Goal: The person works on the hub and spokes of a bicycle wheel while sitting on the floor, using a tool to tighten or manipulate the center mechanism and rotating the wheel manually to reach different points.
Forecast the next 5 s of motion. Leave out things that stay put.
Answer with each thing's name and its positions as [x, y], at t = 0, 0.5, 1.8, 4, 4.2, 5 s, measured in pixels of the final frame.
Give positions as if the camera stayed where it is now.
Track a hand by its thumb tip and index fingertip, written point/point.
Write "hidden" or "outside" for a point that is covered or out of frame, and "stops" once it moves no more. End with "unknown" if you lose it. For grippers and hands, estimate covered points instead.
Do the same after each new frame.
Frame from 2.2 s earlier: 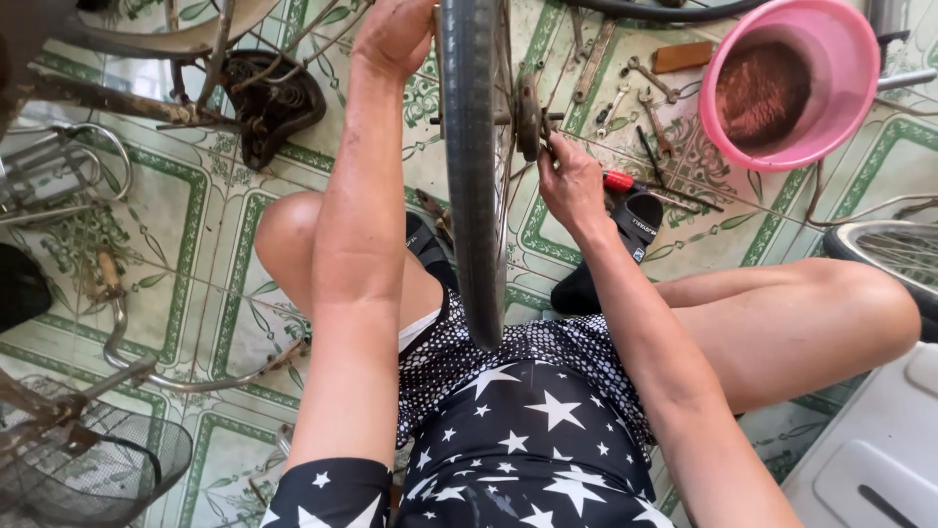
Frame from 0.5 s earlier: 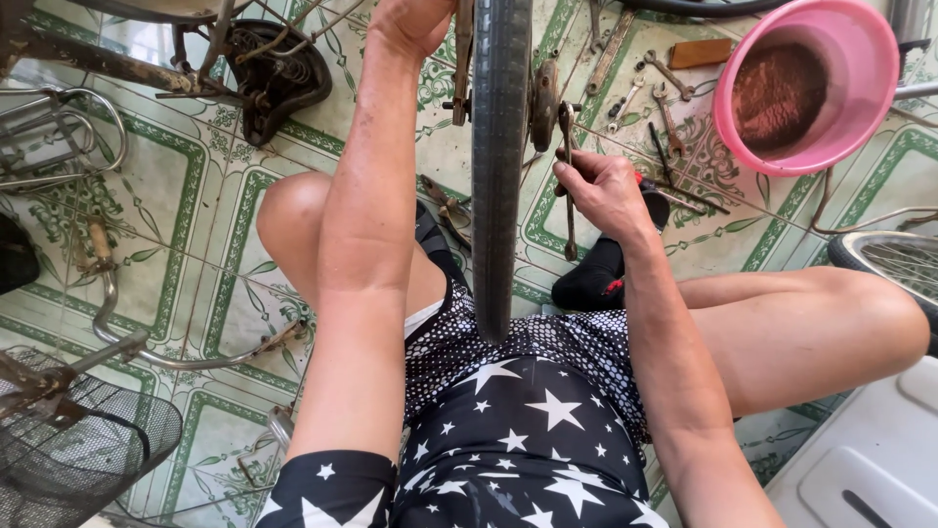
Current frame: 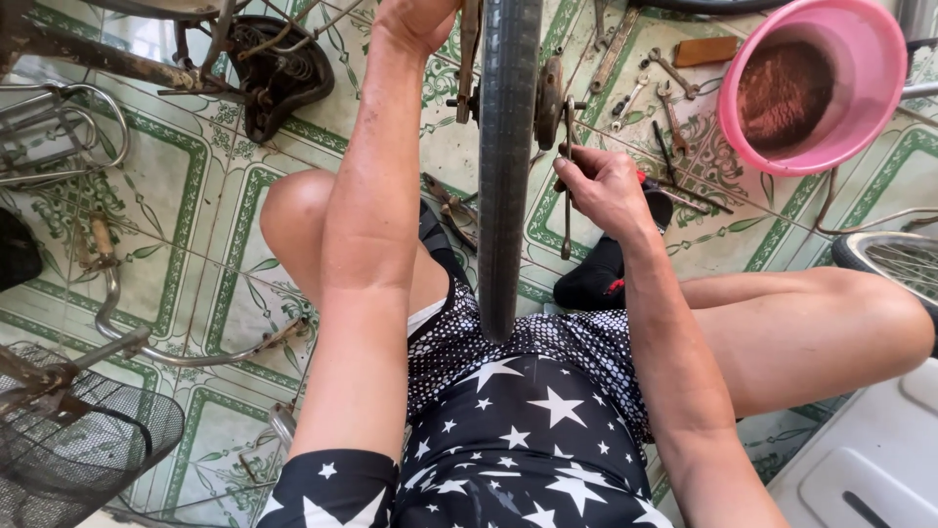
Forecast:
bicycle wheel with grey tire: hidden [501, 117] [485, 86] hidden [486, 112] [486, 110]
double-ended metal wrench: [567, 176] [567, 134] [540, 149] [551, 147] [559, 118] [569, 158]
right hand: [559, 160]/[554, 162] [557, 150]/[551, 136] [534, 161]/[530, 145] [550, 151]/[548, 152] [555, 126]/[549, 126] [560, 161]/[560, 162]

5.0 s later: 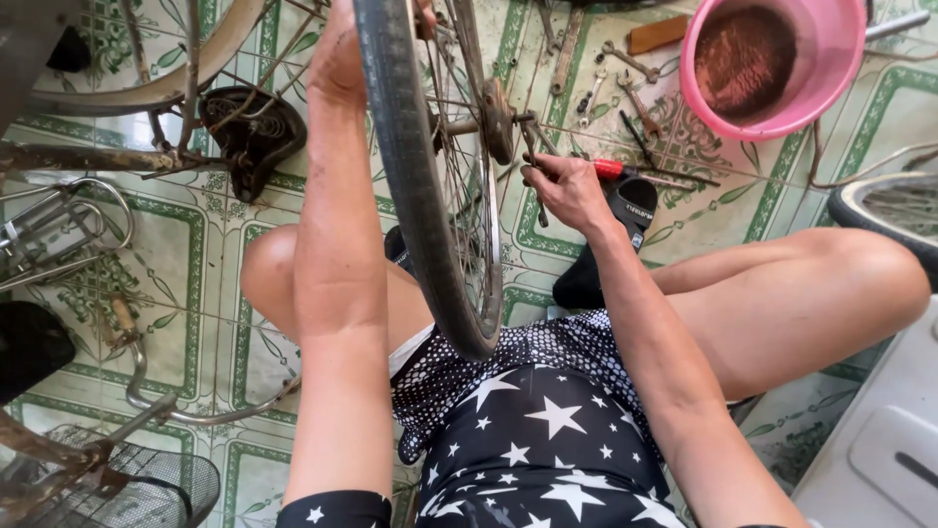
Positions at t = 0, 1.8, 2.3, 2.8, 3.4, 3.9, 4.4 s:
bicycle wheel with grey tire: [437, 139] hidden hidden [430, 146] [416, 102] [432, 104] [413, 112]
double-ended metal wrench: [535, 166] [526, 175] [528, 176] [514, 163] [503, 146] [503, 152] [509, 171]
right hand: [527, 171]/[528, 171] [518, 167]/[516, 176] [518, 168]/[515, 171] [507, 177]/[504, 157] [503, 159]/[493, 142] [501, 161]/[492, 144] [511, 188]/[508, 168]

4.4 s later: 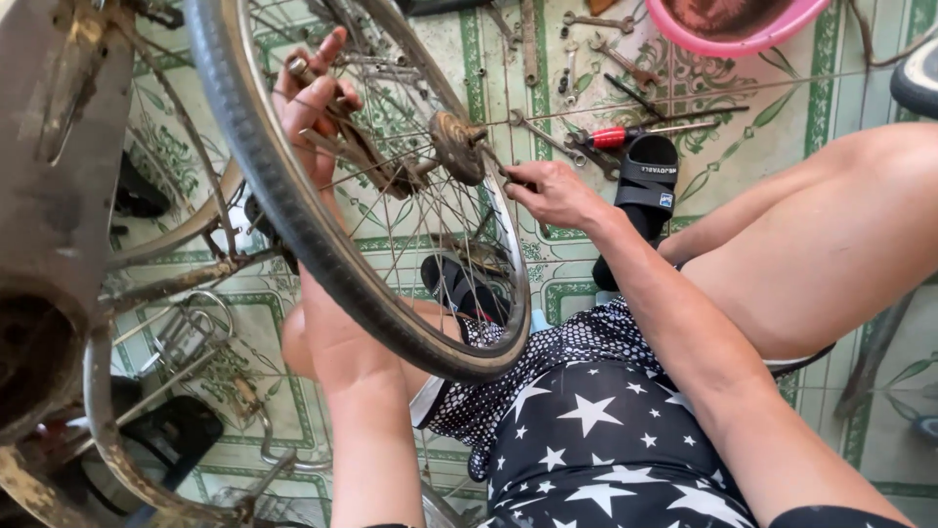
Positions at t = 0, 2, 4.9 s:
bicycle wheel with grey tire: [374, 161] [411, 178] [416, 179]
double-ended metal wrench: [503, 172] [506, 141] [523, 166]
left hand: [326, 86]/[311, 59] [340, 78]/[360, 74] [354, 73]/[366, 76]
right hand: [508, 188]/[502, 169] [504, 152]/[492, 137] [519, 172]/[518, 166]

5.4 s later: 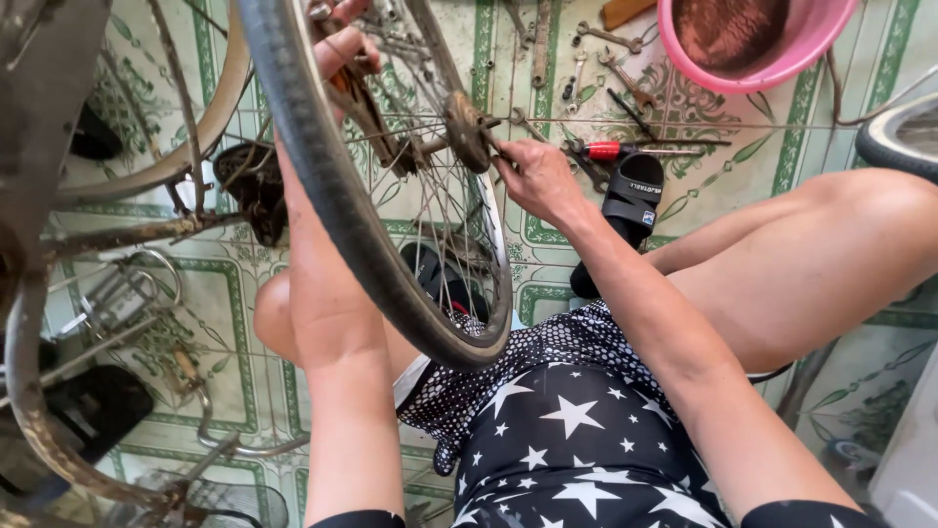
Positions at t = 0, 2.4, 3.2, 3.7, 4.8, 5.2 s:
bicycle wheel with grey tire: [396, 147] [430, 155] [381, 127] stops
double-ended metal wrench: [500, 153] [520, 142] [487, 151] [499, 164] [505, 174] [501, 173]
left hand: [349, 39]/outside [380, 47]/[388, 52] [339, 49]/[327, 21] stops
right hand: [500, 159]/[489, 143] [514, 156]/[509, 141] [488, 164]/[480, 150] [497, 172]/[490, 157] stops

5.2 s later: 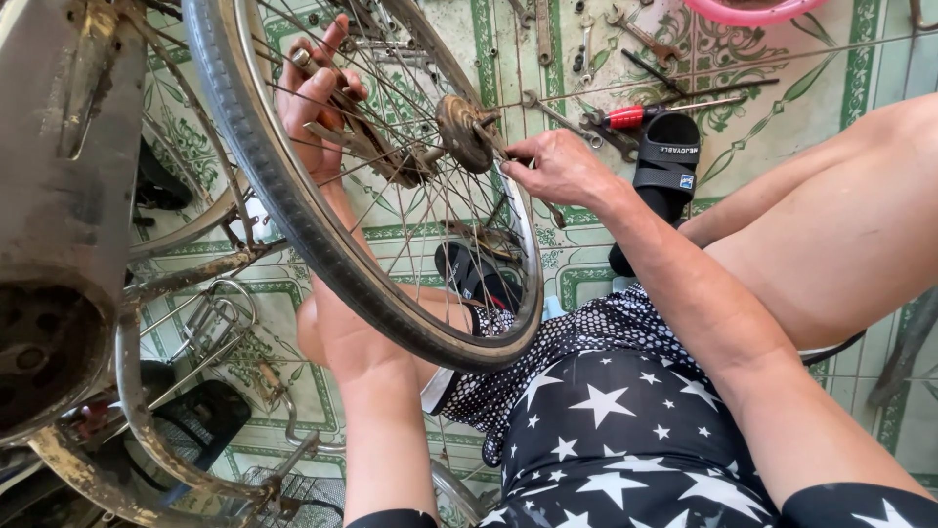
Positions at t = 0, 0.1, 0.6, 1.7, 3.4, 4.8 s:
double-ended metal wrench: [513, 163] [513, 163] [512, 160] [512, 144] [516, 170] [523, 158]
right hand: [505, 169]/[504, 155] [508, 168]/[505, 155] [511, 171]/[504, 156] [516, 155]/[506, 142] [494, 151]/[503, 160] [508, 144]/[510, 148]

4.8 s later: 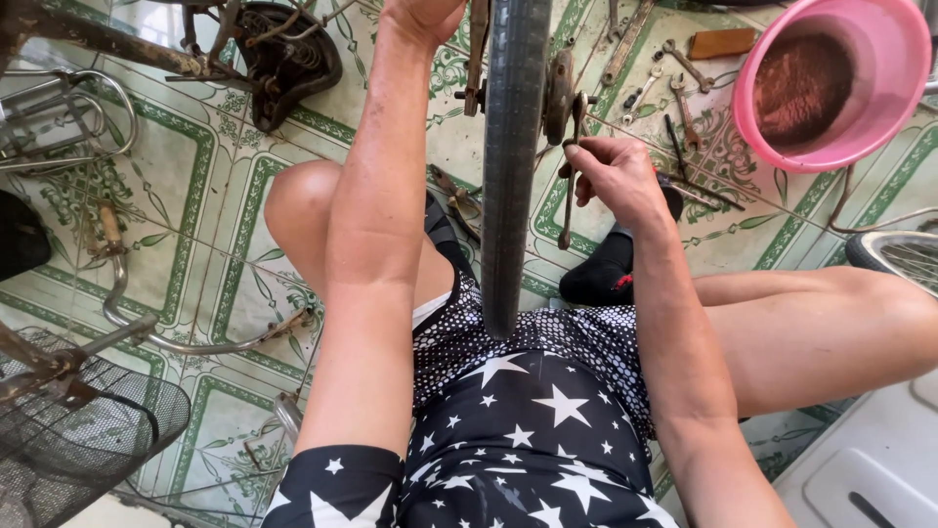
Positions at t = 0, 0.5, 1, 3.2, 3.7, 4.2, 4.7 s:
bicycle wheel with grey tire: hidden [503, 109] [501, 107] hidden [507, 87] [486, 73] [488, 73]
double-ended metal wrench: [572, 169] [572, 137] [573, 122] [572, 144] [562, 152] [555, 141] [554, 146]
right hand: [571, 149]/[563, 153] [569, 147]/[564, 143] [569, 137]/[568, 115] [567, 149]/[565, 142] [556, 155]/[554, 146] [551, 152]/[545, 134] [551, 157]/[547, 142]

